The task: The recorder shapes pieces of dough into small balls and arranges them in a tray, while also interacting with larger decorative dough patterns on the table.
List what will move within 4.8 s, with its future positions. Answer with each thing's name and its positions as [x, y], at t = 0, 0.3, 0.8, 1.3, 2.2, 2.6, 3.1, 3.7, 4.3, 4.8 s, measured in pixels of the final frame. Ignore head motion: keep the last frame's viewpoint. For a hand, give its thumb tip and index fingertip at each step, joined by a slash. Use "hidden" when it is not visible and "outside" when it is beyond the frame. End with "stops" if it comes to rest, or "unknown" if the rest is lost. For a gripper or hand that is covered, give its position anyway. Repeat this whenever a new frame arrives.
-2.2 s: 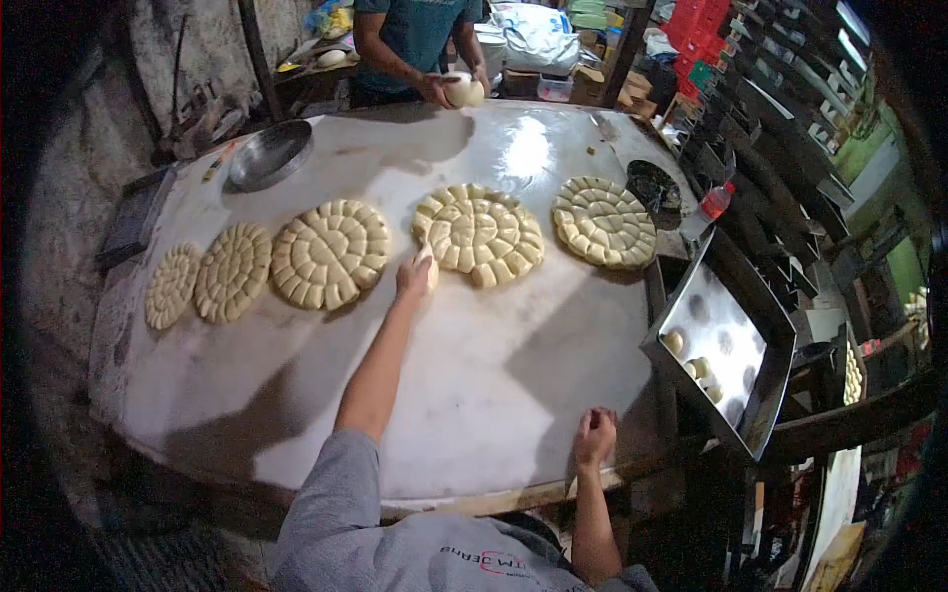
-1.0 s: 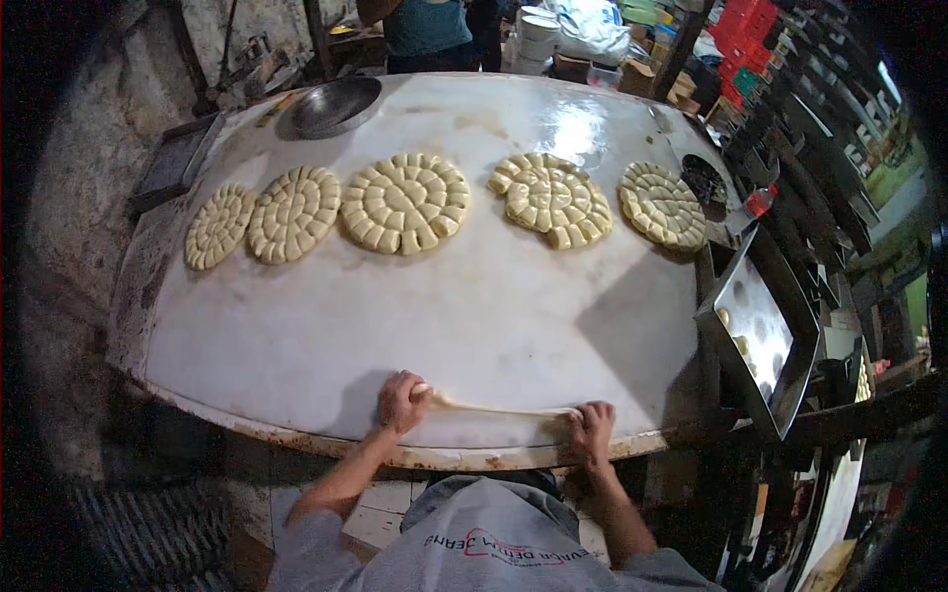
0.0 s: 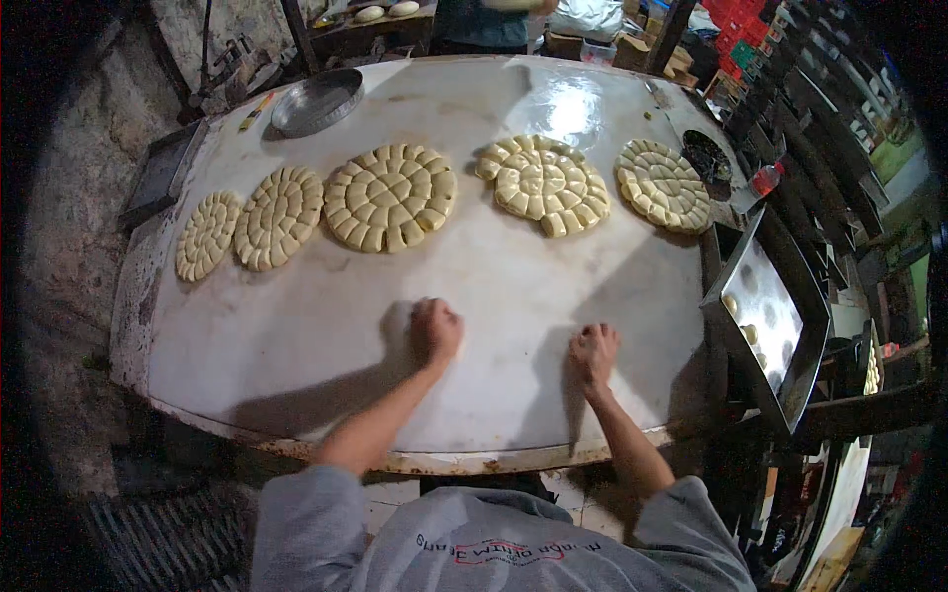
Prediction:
small dough ball: [440, 326] [426, 408] [392, 389] [473, 359] [744, 301] stops
small dough ball: hidden hidden hidden hidden hidden [576, 228] [539, 350] hidden hidden hidden
left hand: [454, 320]/[450, 320] [434, 392]/[428, 394] [393, 378]/[389, 378] [481, 356]/[478, 341] [465, 356]/[461, 363] [444, 312]/[447, 321] [499, 354]/[495, 346] [457, 324]/[451, 326] [391, 325]/[386, 327] [369, 338]/[363, 337]
right hand: [574, 343]/[583, 339] [564, 405]/[565, 399] [567, 394]/[573, 385] [549, 437]/[552, 418] [626, 379]/[633, 360] [570, 225]/[586, 226] [540, 343]/[552, 325] [595, 326]/[604, 322] [616, 314]/[622, 314] [628, 356]/[632, 352]

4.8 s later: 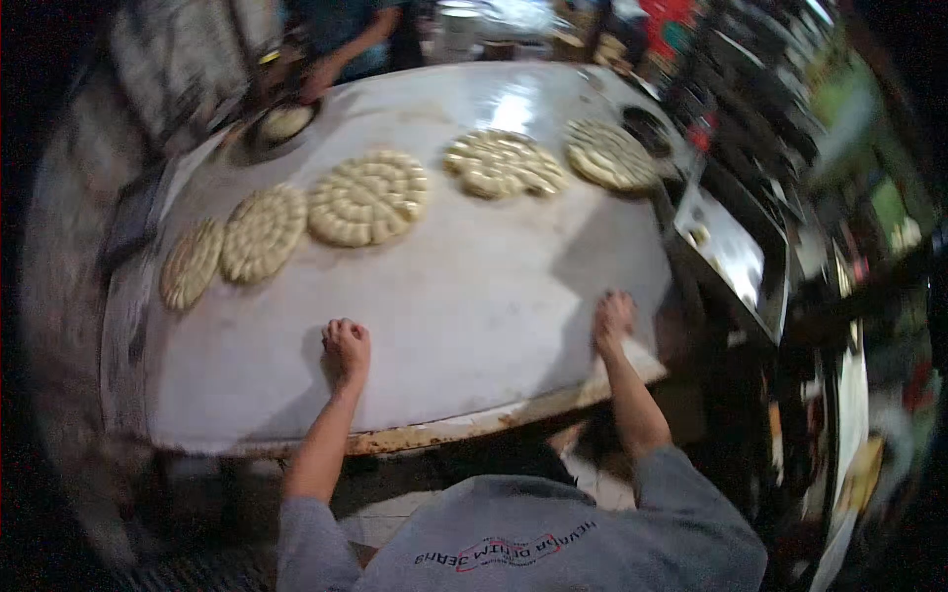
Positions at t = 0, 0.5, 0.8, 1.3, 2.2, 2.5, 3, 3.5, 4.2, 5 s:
small dough ball: hidden [530, 334] [742, 207] [725, 257] stops
small dough ball: hidden [554, 383] [707, 335] [743, 281] stops
small dough ball: hidden hidden hidden hidden hidden [558, 350] [425, 328] [386, 372] [568, 291] [762, 194]
small dough ball: hidden hidden hidden hidden [547, 241] [584, 334] [602, 300] [610, 301] [692, 294] [790, 286]
left hand: [366, 330]/[359, 330] [563, 323]/[549, 315] [755, 222]/[754, 211] [508, 332]/[498, 334] [482, 257]/[480, 263] [569, 342]/[555, 328] [438, 321]/[426, 319] [393, 365]/[386, 362] [361, 320]/[357, 321] [775, 204]/[774, 187]
right hand: [609, 306]/[612, 303] [584, 388]/[577, 374] [746, 337]/[746, 321] [644, 293]/[643, 285] [546, 224]/[545, 227] [584, 328]/[584, 321] [608, 290]/[616, 276] [615, 295]/[618, 289] [610, 296]/[613, 293] [810, 288]/[812, 286]

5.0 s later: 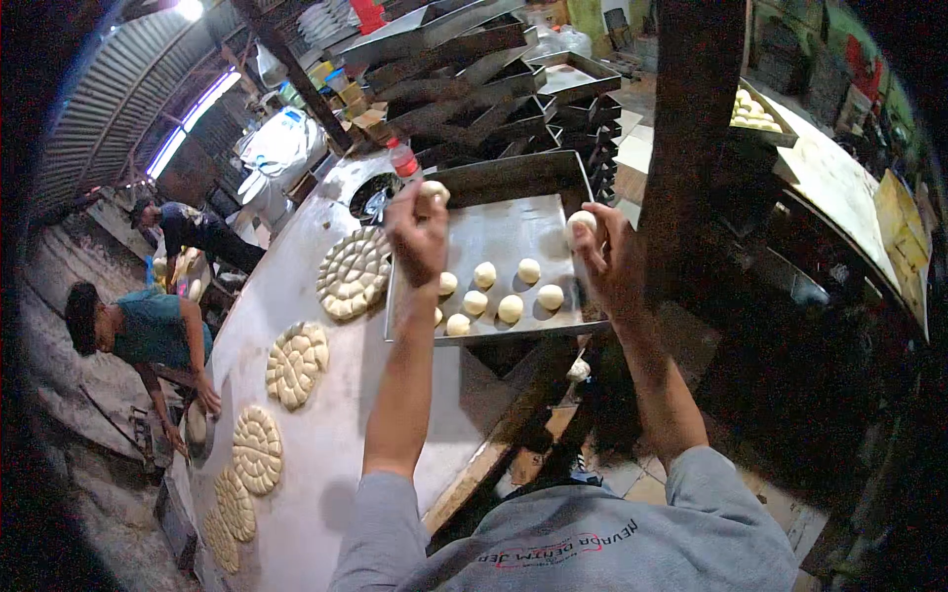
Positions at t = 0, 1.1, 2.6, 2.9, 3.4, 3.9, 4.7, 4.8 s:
small dough ball: [432, 194] [513, 252] stops
small dough ball: [581, 225] [579, 270] stops
small dough ball: hidden hidden [373, 558] hidden hidden hidden [382, 298] [408, 240]
small dough ball: hidden hidden [463, 450] hidden hidden hidden [448, 494] [466, 477]
left hand: [437, 199]/[421, 183] [259, 390]/[254, 400] [384, 557]/[362, 548] [332, 506]/[334, 507] [322, 499]/[321, 501] [305, 528]/[304, 530] [378, 296]/[369, 275] [413, 247]/[398, 226]
right hand: [575, 230]/[589, 212] [411, 439]/[413, 435] [448, 452]/[431, 448] [390, 412]/[395, 406] [410, 395]/[417, 392] [416, 412]/[422, 407] [445, 505]/[433, 495] [462, 482]/[451, 471]

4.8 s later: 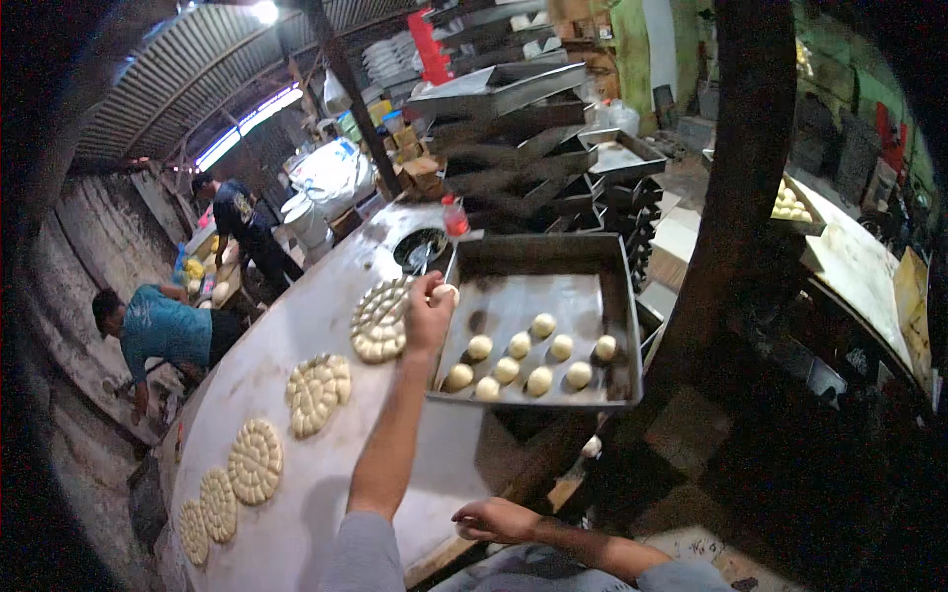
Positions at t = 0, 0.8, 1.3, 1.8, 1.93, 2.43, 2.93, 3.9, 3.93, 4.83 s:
small dough ball: [444, 296] [496, 322] stops
small dough ball: [465, 527] [577, 308] stops
small dough ball: hidden hidden hidden hidden hidden [386, 532] [322, 583] hidden hidden [338, 418]
small dough ball: hidden hidden [349, 370] [411, 462] [419, 491] [405, 470] [442, 511] hidden hidden [418, 551]
left hand: [447, 302]/[435, 280] [337, 536]/[343, 549] [298, 467]/[305, 476] [331, 459]/[339, 464] [363, 481]/[373, 482] [388, 529]/[382, 526] [325, 580]/[313, 576] [313, 545]/[313, 546] [315, 556]/[315, 557] [349, 420]/[342, 409]
right hand: [462, 531]/[452, 519] [390, 451]/[390, 442] [346, 372]/[356, 366] [412, 452]/[415, 448] [429, 487]/[423, 474] [408, 470]/[402, 459] [434, 512]/[435, 494] [402, 492]/[403, 489] [401, 503]/[402, 500] [419, 559]/[408, 544]

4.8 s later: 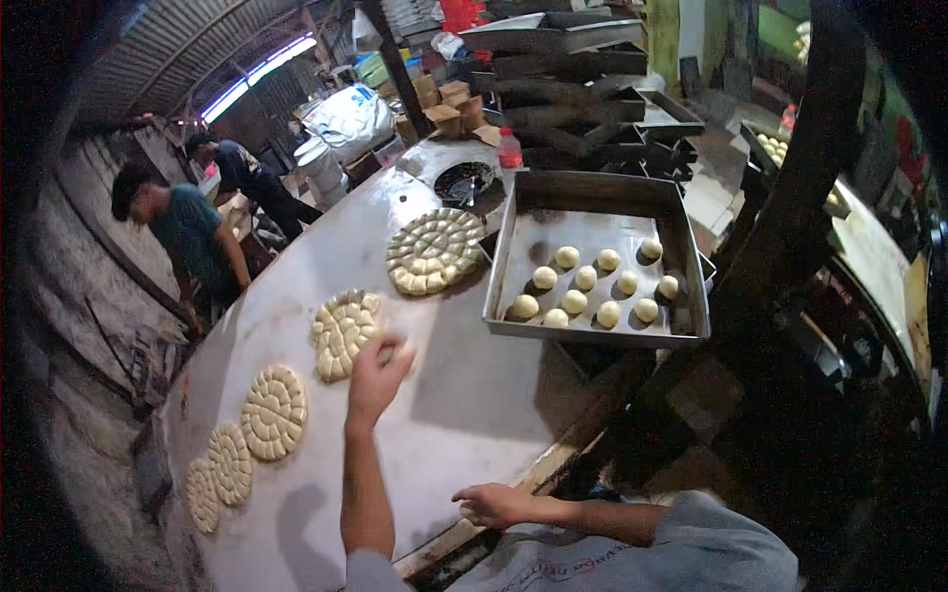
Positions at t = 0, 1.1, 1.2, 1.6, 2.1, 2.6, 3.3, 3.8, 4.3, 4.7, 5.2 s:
small dough ball: [391, 355] hidden hidden hidden hidden hidden hidden hidden hidden hidden [511, 245]
small dough ball: [468, 508] hidden hidden hidden hidden hidden hidden hidden hidden hidden [508, 272]
small dough ball: hidden hidden hidden [330, 354] [437, 509] [439, 548] [348, 502] hidden hidden hidden [358, 532]
left hand: [405, 357]/[395, 346] [351, 400]/[347, 405] [327, 374]/[325, 382] [338, 349]/[339, 362] [450, 495]/[447, 491] [449, 532]/[444, 530] [332, 474]/[329, 480] [348, 496]/[348, 499] [329, 509]/[326, 512] [367, 535]/[364, 536] [365, 530]/[359, 522]
right hand: [471, 517]/[457, 500] [480, 441]/[478, 434] [478, 428]/[478, 423] [473, 415]/[474, 410] [475, 469]/[474, 464] [469, 524]/[454, 505] [454, 397]/[465, 386] [461, 380]/[466, 374] [501, 365]/[506, 360] [496, 431]/[498, 424] [473, 453]/[469, 440]

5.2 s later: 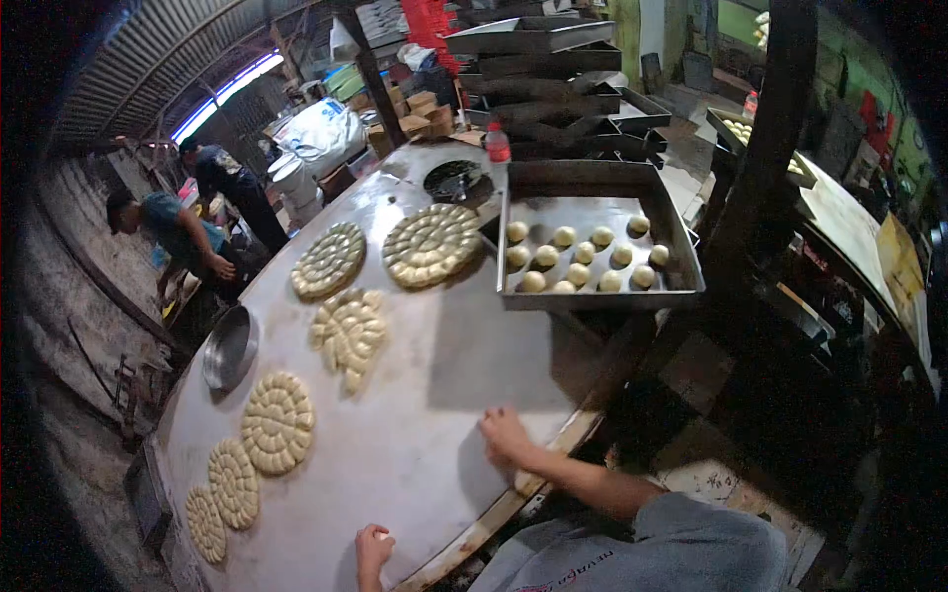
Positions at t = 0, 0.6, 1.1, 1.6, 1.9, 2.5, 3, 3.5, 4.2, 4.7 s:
small dough ball: [381, 536] [524, 234] stops
small dough ball: hidden [586, 315] [588, 219] stops
small dough ball: hidden hidden hidden [388, 364] [417, 405] [500, 496] [368, 545] [362, 560] [370, 494] [381, 431]
small dough ball: hidden hidden hidden hidden [405, 385] [493, 450] [496, 430] [512, 430] [514, 450] [515, 467]
left hand: [387, 534]/[379, 526] [536, 232]/[526, 213] [447, 469]/[444, 478] [374, 349]/[378, 360] [413, 398]/[421, 403] [500, 493]/[491, 492] [370, 535]/[356, 536] [364, 555]/[358, 557] [323, 539]/[319, 542] [379, 420]/[369, 411]
right hand: [491, 441]/[486, 428] [632, 280]/[630, 248] [485, 399]/[478, 386] [420, 383]/[427, 382] [396, 383]/[406, 392] [488, 453]/[491, 448] [493, 432]/[489, 414] [507, 428]/[506, 412] [471, 401]/[471, 391] [519, 481]/[499, 472]

